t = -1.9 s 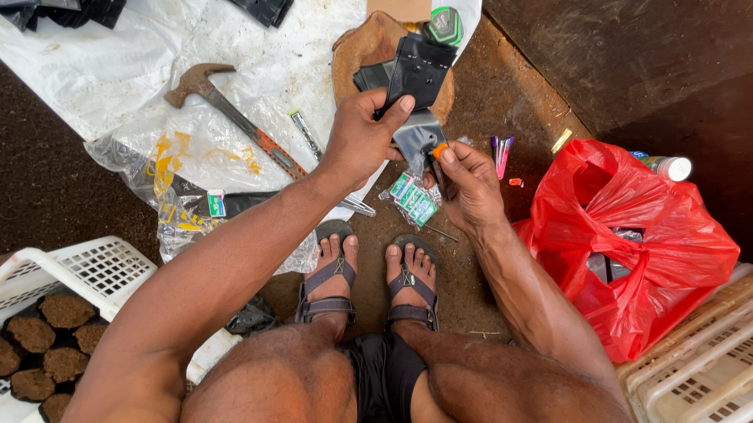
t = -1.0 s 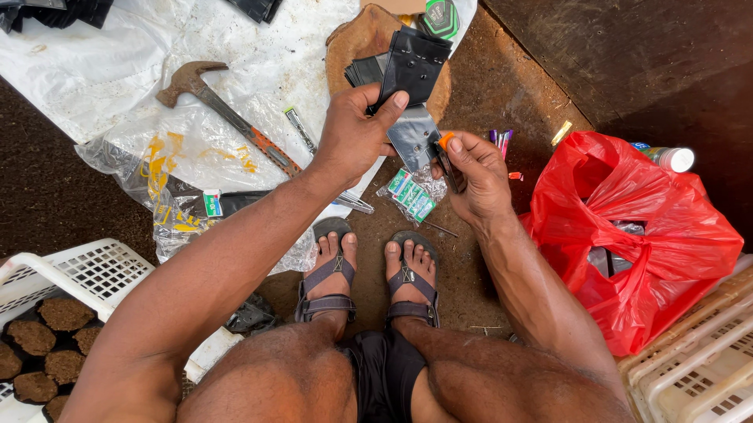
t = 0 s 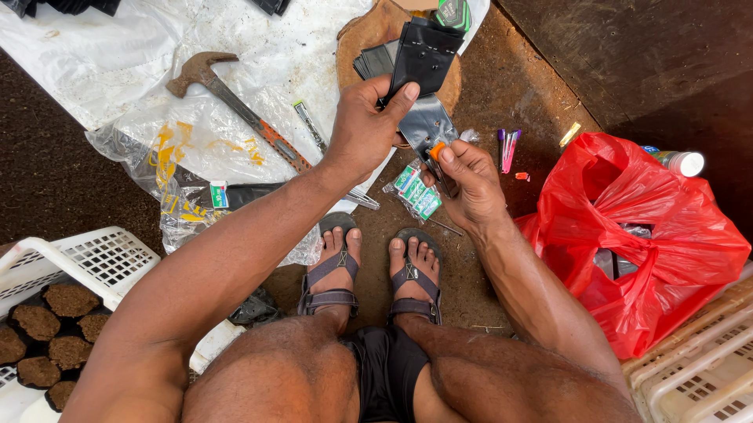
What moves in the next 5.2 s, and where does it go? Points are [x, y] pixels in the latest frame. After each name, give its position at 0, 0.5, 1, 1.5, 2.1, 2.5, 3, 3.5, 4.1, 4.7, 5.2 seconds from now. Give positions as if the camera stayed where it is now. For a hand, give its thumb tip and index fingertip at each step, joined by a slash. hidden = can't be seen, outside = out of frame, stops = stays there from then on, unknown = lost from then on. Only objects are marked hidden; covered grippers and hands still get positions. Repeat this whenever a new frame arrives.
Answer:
bundle of black plastic seedling bags: [418, 81] [420, 80] [421, 91] [427, 101] [424, 101] [422, 97] [407, 77] [420, 88] stops
metal hole punch with orange tips: [437, 161] [432, 158] [479, 147] [500, 138] [485, 138] [485, 142] [440, 164] [443, 163] [439, 159] [450, 156] [449, 154]
left hand: [417, 89]/[424, 97] [418, 89]/[424, 100] [412, 102]/[423, 107] [423, 114]/[432, 118] [420, 111]/[425, 122] [415, 106]/[421, 113] [400, 79]/[411, 85] [413, 92]/[423, 101] [415, 94]/[424, 103] stops
right hand: [447, 153]/[434, 154] [441, 151]/[430, 153] [443, 148]/[451, 157] [454, 142]/[466, 124] [455, 134]/[460, 145] [448, 151]/[451, 148] [452, 161]/[430, 153] [450, 156]/[430, 148] [445, 152]/[432, 151] [458, 150]/[439, 144] [454, 146]/[443, 145]

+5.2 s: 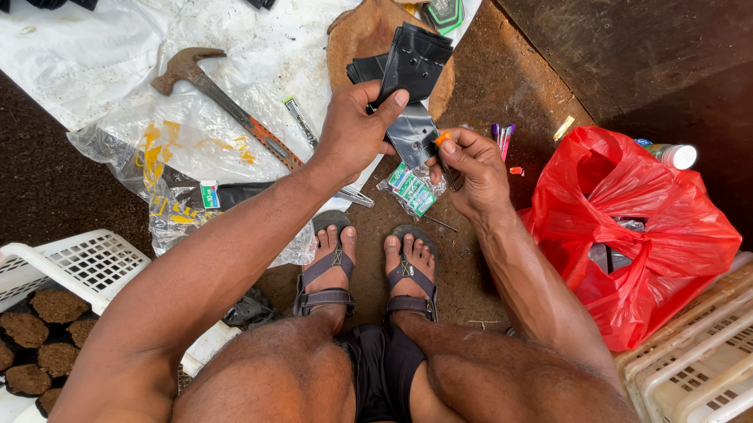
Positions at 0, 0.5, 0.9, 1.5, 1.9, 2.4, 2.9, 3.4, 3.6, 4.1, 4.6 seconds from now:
bundle of black plastic seedling bags: [411, 87] [408, 81] [414, 85] [417, 91] [416, 96] [415, 96] [406, 74] [404, 73] [409, 76] [411, 79] [411, 84]
metal hole punch with orange tips: [441, 150] [439, 158] [425, 163] [470, 148] [490, 135] [479, 144] [466, 141] [434, 159] [434, 156] stops
left hand: [405, 95]/[414, 104] [404, 89]/[414, 98] [407, 94]/[418, 100] [409, 104]/[418, 110] [413, 109]/[424, 113] [412, 105]/[418, 118] [401, 82]/[409, 87] [400, 81]/[408, 89] [406, 86]/[412, 95] stops
right hand: [447, 143]/[435, 141] [448, 149]/[431, 146] [431, 159]/[419, 157] [433, 148]/[438, 152] [445, 141]/[457, 121] [447, 138]/[453, 141] [457, 143]/[444, 128] [446, 152]/[424, 143] [444, 148]/[425, 142] stops

